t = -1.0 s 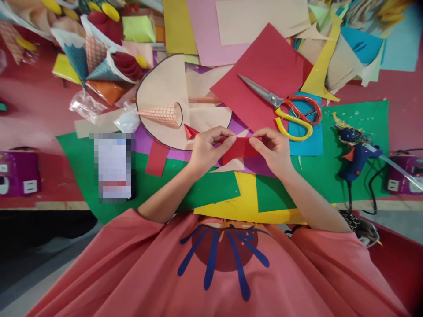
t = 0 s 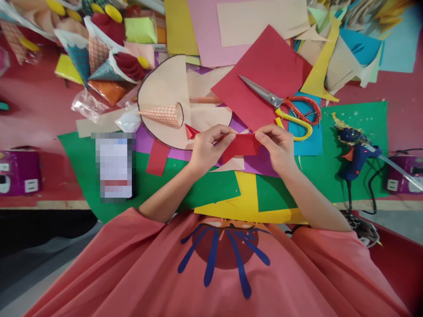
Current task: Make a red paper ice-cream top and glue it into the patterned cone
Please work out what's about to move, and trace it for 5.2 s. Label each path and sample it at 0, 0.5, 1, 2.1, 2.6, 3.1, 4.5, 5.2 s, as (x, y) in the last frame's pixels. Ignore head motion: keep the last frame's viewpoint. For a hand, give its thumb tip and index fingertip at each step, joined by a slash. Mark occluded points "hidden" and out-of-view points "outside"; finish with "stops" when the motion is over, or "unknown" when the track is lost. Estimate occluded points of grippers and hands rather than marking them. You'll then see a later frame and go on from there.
small red paper sheet: (243, 145) (240, 158) (244, 152) (246, 144) (244, 141) (243, 142) (248, 138) (249, 134)
left hand: (237, 134)/(234, 137) (239, 146)/(240, 148) (242, 142)/(239, 144) (230, 129)/(228, 126) (244, 146)/(241, 123) (238, 134)/(230, 133) (245, 149)/(246, 122) (244, 155)/(243, 114)
right hand: (254, 131)/(254, 137) (245, 142)/(247, 147) (250, 138)/(250, 142) (259, 131)/(261, 140) (255, 131)/(253, 136) (242, 153)/(239, 132) (250, 140)/(252, 126) (256, 131)/(263, 128)

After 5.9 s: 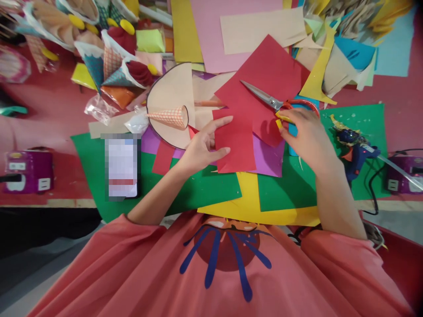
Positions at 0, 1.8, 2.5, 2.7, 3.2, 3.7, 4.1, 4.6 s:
small red paper sheet: (234, 140) (236, 152) (237, 154) (237, 154) (238, 155) stops
scissors with yellow and red handles: (281, 107) hidden (295, 161) stops
left hand: (234, 150)/(232, 118) (230, 161)/(238, 130) (228, 162)/(240, 132) (228, 162)/(240, 132) (228, 162)/(240, 133) (228, 163)/(240, 134) (230, 164)/(241, 135) (231, 165)/(241, 135)

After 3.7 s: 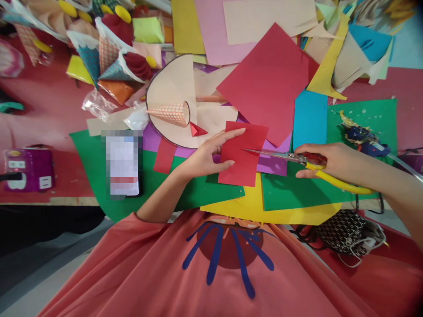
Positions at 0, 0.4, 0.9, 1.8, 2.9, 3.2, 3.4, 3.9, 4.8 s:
scissors with yellow and red handles: (305, 161) (305, 161) (303, 161) (301, 162) (297, 163) (297, 163) (296, 163) (296, 163) (292, 165)
left hand: (231, 162)/(244, 131) (233, 163)/(245, 132) (234, 163)/(246, 132) (233, 163)/(246, 133) (236, 164)/(250, 134) stops

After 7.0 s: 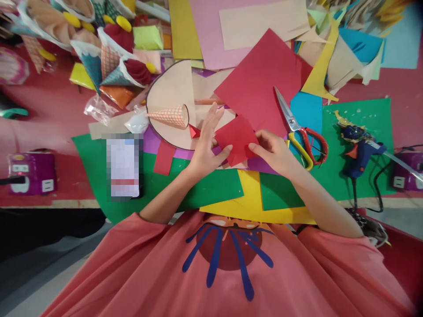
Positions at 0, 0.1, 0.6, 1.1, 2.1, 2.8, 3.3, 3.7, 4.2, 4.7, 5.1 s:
small red paper sheet: (237, 137) (237, 138) (249, 118) (256, 116) (244, 123) (245, 130) (244, 134) (241, 132) (241, 136) (255, 144) (261, 139)
right hand: (247, 143)/(250, 142) (244, 139)/(253, 143) (259, 119)/(264, 126) (264, 122)/(269, 128) (259, 124)/(264, 115) (256, 137)/(245, 135) (254, 133)/(258, 118) (262, 124)/(257, 136) (248, 138)/(251, 140) (254, 130)/(259, 135) (273, 115)/(278, 123)

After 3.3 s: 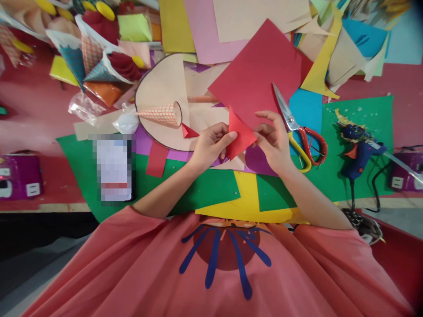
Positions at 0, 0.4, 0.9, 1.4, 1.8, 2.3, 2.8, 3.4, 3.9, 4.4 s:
small red paper sheet: (240, 135) (236, 132) (237, 137) (252, 144) (258, 139) (260, 127) (246, 138) (233, 125) (235, 124) (235, 130)
left hand: (242, 131)/(228, 141) (238, 129)/(224, 139) (242, 133)/(228, 144) (242, 144)/(235, 153) (241, 144)/(234, 152) (242, 133)/(233, 145) (245, 148)/(242, 125) (229, 122)/(229, 124) (226, 123)/(228, 127) (226, 126)/(233, 119)
right hand: (250, 133)/(255, 117) (258, 124)/(253, 136) (244, 139)/(247, 141) (251, 130)/(256, 135) (271, 114)/(276, 122) (270, 116)/(265, 126) (251, 129)/(262, 141) (243, 143)/(240, 125) (240, 145)/(238, 139) (241, 148)/(234, 149)

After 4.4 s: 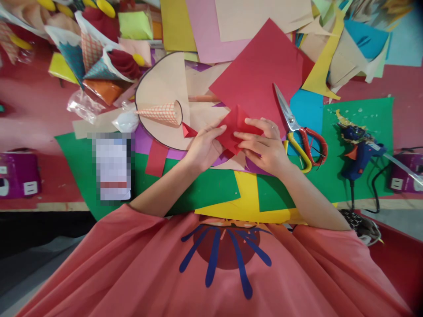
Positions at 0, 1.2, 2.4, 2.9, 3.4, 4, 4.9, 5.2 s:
small red paper sheet: (236, 130) (239, 139) (229, 138) stops
left hand: (227, 126)/(234, 119) (245, 146)/(244, 136) (245, 141)/(233, 141) (243, 136)/(233, 141) (243, 137)/(233, 142) stops
right hand: (241, 148)/(235, 149) (246, 138)/(252, 132) (239, 143)/(246, 149) (251, 136)/(245, 142) (246, 141)/(243, 143) (244, 142)/(244, 144) stops

